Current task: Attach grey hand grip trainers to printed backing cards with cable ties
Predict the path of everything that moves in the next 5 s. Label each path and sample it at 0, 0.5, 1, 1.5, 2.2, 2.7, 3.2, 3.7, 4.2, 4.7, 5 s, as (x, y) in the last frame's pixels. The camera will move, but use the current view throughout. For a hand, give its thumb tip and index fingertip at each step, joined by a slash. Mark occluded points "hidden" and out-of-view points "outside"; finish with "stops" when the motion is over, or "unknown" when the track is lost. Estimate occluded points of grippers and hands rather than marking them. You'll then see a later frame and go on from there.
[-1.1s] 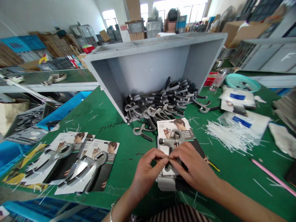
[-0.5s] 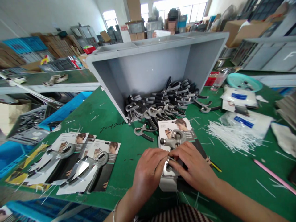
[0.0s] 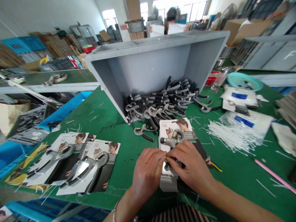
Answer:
grey hand grip trainer on printed card: (176, 142) (176, 144) (175, 142) (175, 144) (177, 148) (176, 148) (174, 147) (173, 148) (174, 147) (164, 147) (165, 148)
yellow and black cutting pliers: (216, 166) (216, 166) (216, 166) (216, 166) (216, 166) hidden hidden hidden hidden (206, 158) (207, 160)
left hand: (163, 159)/(168, 156) (158, 153)/(162, 155) (163, 152)/(167, 151) (175, 172)/(182, 171) (179, 175)/(186, 174) (165, 151)/(158, 138) (165, 151)/(158, 137) (166, 150)/(160, 137) (166, 150)/(161, 138) (158, 152)/(151, 141) (155, 147)/(157, 143)
right hand: (167, 157)/(168, 159) (173, 165)/(170, 153) (174, 159)/(168, 144) (186, 152)/(176, 144) (204, 157)/(202, 146) (201, 168)/(199, 156) (201, 168)/(197, 154) (199, 156)/(194, 146) (199, 156)/(194, 148) (206, 155)/(205, 153) (206, 168)/(206, 152)

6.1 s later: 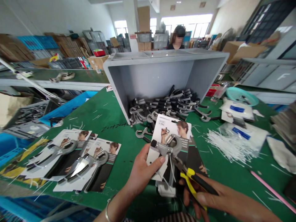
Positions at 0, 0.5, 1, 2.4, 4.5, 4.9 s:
grey hand grip trainer on printed card: (170, 151) (172, 151) (172, 152) (154, 126) (101, 164) (109, 160)
yellow and black cutting pliers: (191, 178) (192, 180) hidden (174, 188) (212, 171) (211, 176)
left hand: (164, 157)/(160, 148) (166, 159)/(162, 149) (166, 159)/(162, 149) (150, 132)/(148, 126) (91, 158)/(91, 149) (150, 140)/(148, 135)
right hand: (197, 200)/(180, 184) (207, 200)/(188, 192) unknown

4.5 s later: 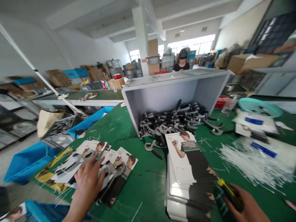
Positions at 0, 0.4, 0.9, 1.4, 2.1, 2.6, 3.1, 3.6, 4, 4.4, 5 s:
printed backing card: (189, 164) (189, 164) (188, 155) (185, 156) (183, 155) stops
white cable tie: hidden hidden hidden (220, 163) (187, 176) (175, 170) (177, 182) (168, 179) (162, 177) (155, 175) (158, 175)
left hand: (107, 167)/(107, 158) (158, 152)/(156, 147) (175, 155)/(164, 143) (175, 157)/(169, 147) (185, 176)/(187, 179) (174, 166)/(177, 168) (177, 172)/(181, 170) (155, 142)/(156, 139) (156, 138)/(157, 138) (154, 156)/(160, 157) (157, 157)/(161, 156)
right hand: (223, 195)/(225, 184) (237, 191)/(230, 183) (229, 154)/(228, 156) (217, 146)/(215, 152) (188, 177)/(194, 182) (179, 164)/(177, 166) (180, 175)/(178, 179) (175, 188)/(173, 193) (179, 188)/(174, 193) (161, 175)/(161, 175) (161, 185)/(161, 194)

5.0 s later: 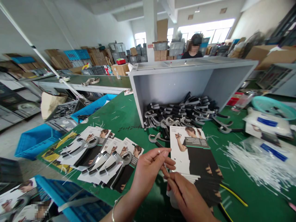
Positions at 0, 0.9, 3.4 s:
printed backing card: (192, 153) (192, 153) (169, 163)
white cable tie: (166, 170) (175, 169) (169, 158)
left hand: (168, 152)/(171, 151) (172, 150)/(174, 153) (161, 161)/(162, 165)
right hand: (169, 180)/(168, 188) (179, 185)/(173, 189) (172, 156)/(170, 157)

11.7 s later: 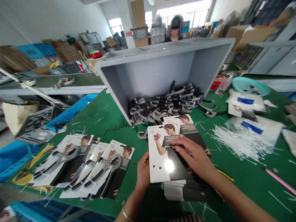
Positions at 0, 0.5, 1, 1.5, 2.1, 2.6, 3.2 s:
printed backing card: (166, 153) (166, 152) (165, 150) (161, 145) (163, 152) (177, 153) (174, 153)
white cable tie: (168, 146) (165, 147) (168, 146) (166, 147) (167, 148) (178, 160) (173, 159)
right hand: (177, 147)/(170, 145) (168, 145)/(167, 147) (173, 145)/(171, 146) (170, 150)/(168, 147) (171, 150)/(171, 154) (209, 146)/(208, 144) (219, 143)/(217, 141)

